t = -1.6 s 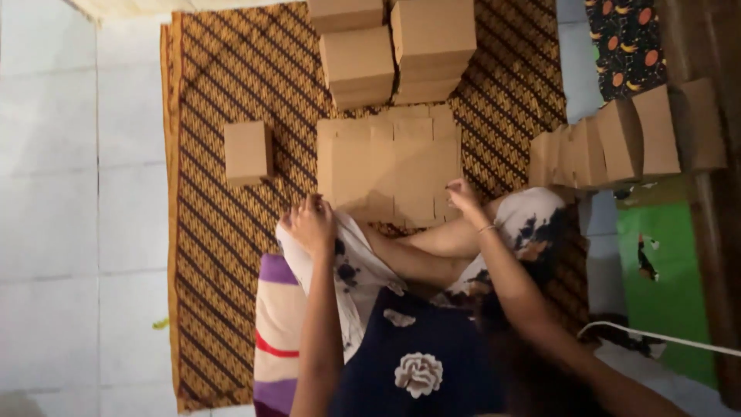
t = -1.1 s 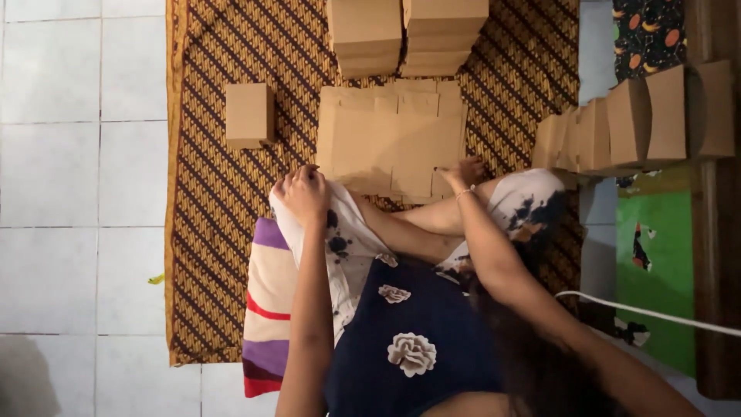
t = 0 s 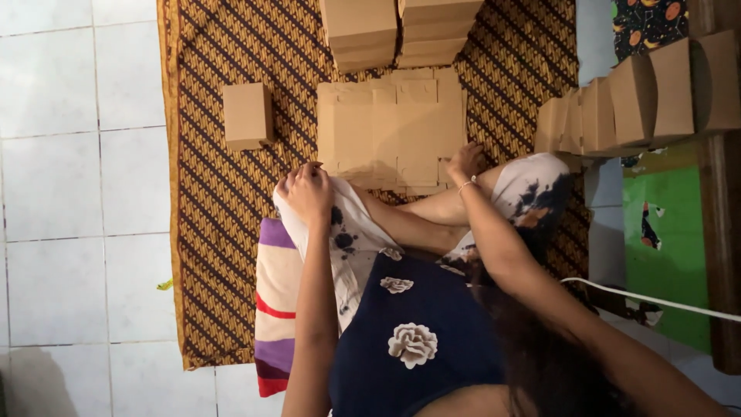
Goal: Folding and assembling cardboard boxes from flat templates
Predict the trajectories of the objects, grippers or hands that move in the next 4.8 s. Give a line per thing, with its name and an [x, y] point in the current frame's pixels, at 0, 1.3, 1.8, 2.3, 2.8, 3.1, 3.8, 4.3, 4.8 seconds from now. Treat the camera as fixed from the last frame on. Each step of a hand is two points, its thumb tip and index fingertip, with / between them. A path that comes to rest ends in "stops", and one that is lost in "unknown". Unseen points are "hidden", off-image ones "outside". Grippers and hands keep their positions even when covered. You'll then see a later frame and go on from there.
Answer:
brown cardboard box template: [391, 131] [391, 127] [385, 122] [347, 112] [345, 134] [354, 157] [431, 167] [405, 141] [422, 139]
left hand: [319, 170]/[320, 169] [320, 169]/[320, 168] [319, 170]/[321, 167] [324, 161]/[314, 148] [358, 143]/[295, 117] [328, 157]/[305, 114] [376, 187]/[394, 164] [361, 143]/[357, 144] [387, 141]/[385, 128]
right hand: [445, 158]/[474, 142] [455, 146]/[454, 145] [442, 156]/[443, 138] [428, 159]/[425, 144] [411, 173]/[388, 154] [385, 202]/[372, 163] [449, 113]/[450, 100] [458, 118]/[453, 119] [472, 106]/[469, 109]

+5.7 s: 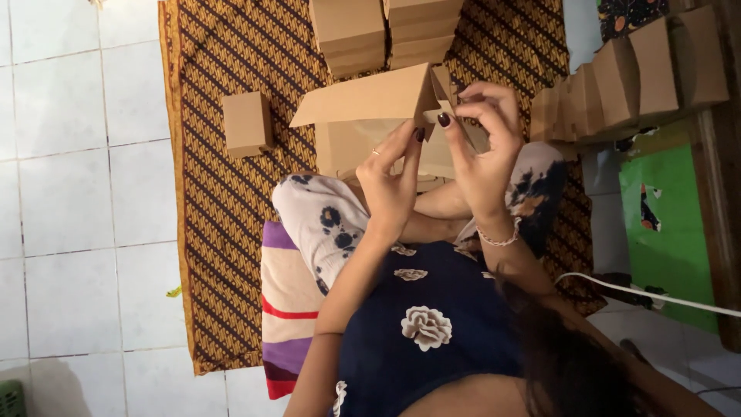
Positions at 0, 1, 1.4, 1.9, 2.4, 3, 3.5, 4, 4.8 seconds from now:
brown cardboard box template: [388, 107] [383, 110] [381, 100] [381, 107] [380, 111] [390, 113] [415, 102] [401, 108] [345, 147]
left hand: [416, 138]/[412, 116] [413, 138]/[408, 115] [404, 139]/[396, 112] [414, 141]/[405, 115] [426, 142]/[411, 113] [388, 133]/[406, 107] [357, 132]/[373, 120] [399, 154]/[394, 136] [416, 154]/[402, 130]
right hand: [440, 110]/[448, 117] [430, 114]/[435, 122] [434, 119]/[432, 122] [435, 116]/[436, 121] [427, 117]/[425, 123] [460, 95]/[458, 102] [499, 93]/[507, 92] [492, 70]/[489, 44] [368, 100]/[369, 103]

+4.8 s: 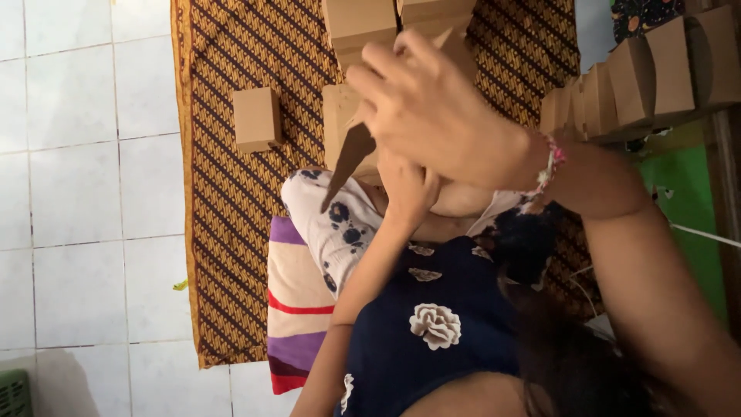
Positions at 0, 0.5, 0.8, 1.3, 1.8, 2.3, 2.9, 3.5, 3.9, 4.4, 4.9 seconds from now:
brown cardboard box template: [361, 137] [381, 108] [389, 99] [385, 103] [378, 105] [372, 110] [368, 110] [365, 110] [371, 99] [367, 105] [364, 111]
left hand: [431, 146]/[418, 122] [423, 126]/[440, 119] [422, 116]/[443, 114] [421, 107]/[439, 104] [416, 105]/[430, 100] [414, 105]/[427, 99] [410, 104]/[422, 95] [405, 103]/[418, 91] [401, 104]/[415, 91] [401, 104]/[410, 106] [396, 107]/[408, 100]
right hand: [387, 87]/[388, 91] [403, 51]/[405, 50] [420, 40]/[423, 46] [428, 56]/[443, 66] [433, 65]/[443, 70] [433, 65]/[444, 68] [431, 67]/[438, 68] [424, 68]/[436, 71] [425, 66]/[430, 71] [424, 66]/[434, 65] [429, 64]/[439, 62]

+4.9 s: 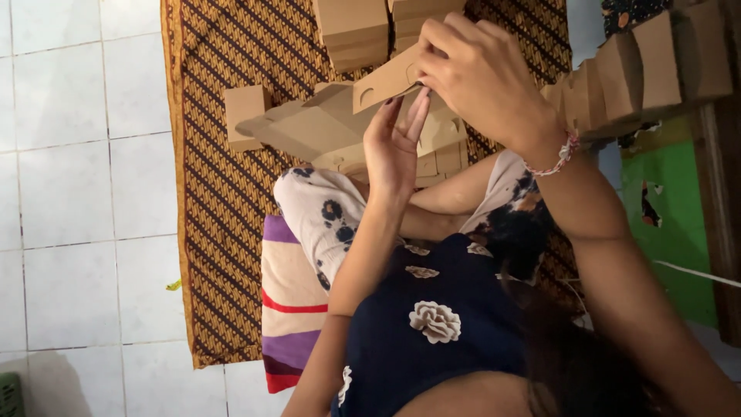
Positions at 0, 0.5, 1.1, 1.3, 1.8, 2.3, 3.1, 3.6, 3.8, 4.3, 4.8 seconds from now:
brown cardboard box template: [359, 110] [376, 95] [390, 107] [389, 107] [422, 138] [419, 129] [414, 116] [409, 88] [407, 89] [394, 123] [396, 124]
left hand: [391, 106]/[402, 99] [394, 101]/[402, 116] [430, 122]/[441, 117] [439, 128]/[446, 123] [400, 124]/[421, 108] [338, 106]/[383, 105] [372, 114]/[380, 107] [404, 118]/[400, 103] [410, 117]/[410, 106] [418, 118]/[429, 100] [419, 118]/[428, 102]
right hand: [423, 62]/[432, 60] [438, 100]/[438, 94] [429, 105]/[408, 99] [431, 105]/[416, 104] [443, 88]/[437, 92] [437, 87]/[431, 94] [440, 73]/[436, 82] [441, 65]/[443, 68] [438, 72]/[440, 72] [430, 88]/[434, 83] [434, 83]/[438, 81]

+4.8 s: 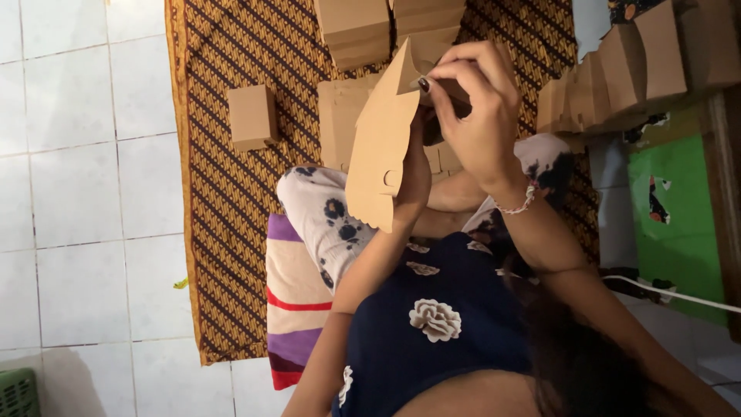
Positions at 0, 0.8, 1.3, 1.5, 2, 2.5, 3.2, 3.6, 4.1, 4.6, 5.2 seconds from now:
brown cardboard box template: [391, 122] [387, 123] [384, 121] [385, 120] [379, 111] [377, 80] [375, 67] [385, 72] [357, 98] [393, 54] [388, 80]
left hand: [415, 116]/[424, 98] [413, 117]/[423, 100] [410, 122]/[412, 105] [411, 121]/[417, 104] [397, 124]/[407, 103] [380, 110]/[389, 92] [307, 102]/[319, 91] [314, 105]/[326, 96] [328, 120]/[330, 114] [397, 112]/[385, 82] [373, 97]/[382, 112]
right hand: [429, 80]/[433, 78] [421, 85]/[424, 84] [421, 91]/[424, 86] [417, 93]/[419, 89] [415, 98]/[408, 91] [417, 118]/[387, 99] [518, 55]/[517, 16] [444, 85]/[454, 27] [448, 68]/[450, 66] [455, 55]/[454, 45] [450, 67]/[428, 68]

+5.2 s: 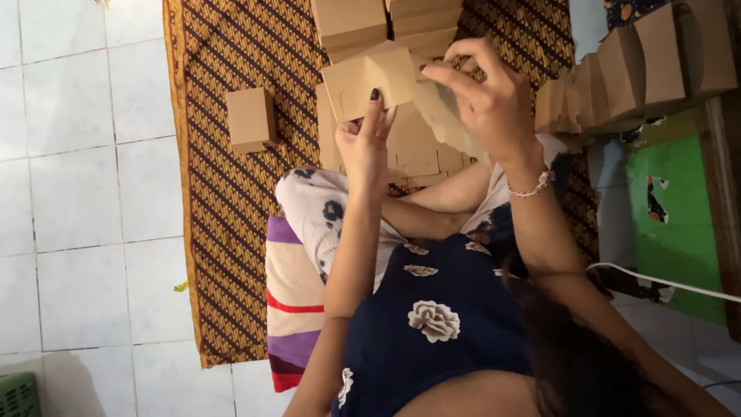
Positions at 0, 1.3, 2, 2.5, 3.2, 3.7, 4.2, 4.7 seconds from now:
brown cardboard box template: [388, 83] [394, 90] [391, 89] [396, 90] [401, 91] [406, 87] [403, 76] [403, 77]
left hand: [373, 100]/[382, 115] [390, 101]/[394, 93] [444, 127]/[416, 86] [430, 117]/[415, 94] [411, 108]/[418, 105] [412, 100]/[421, 101] [413, 93]/[423, 94] [410, 93]/[423, 96]
right hand: [449, 70]/[427, 71] [422, 92]/[421, 80] [423, 80]/[425, 83] [426, 79]/[427, 83] [437, 75]/[438, 78] stops

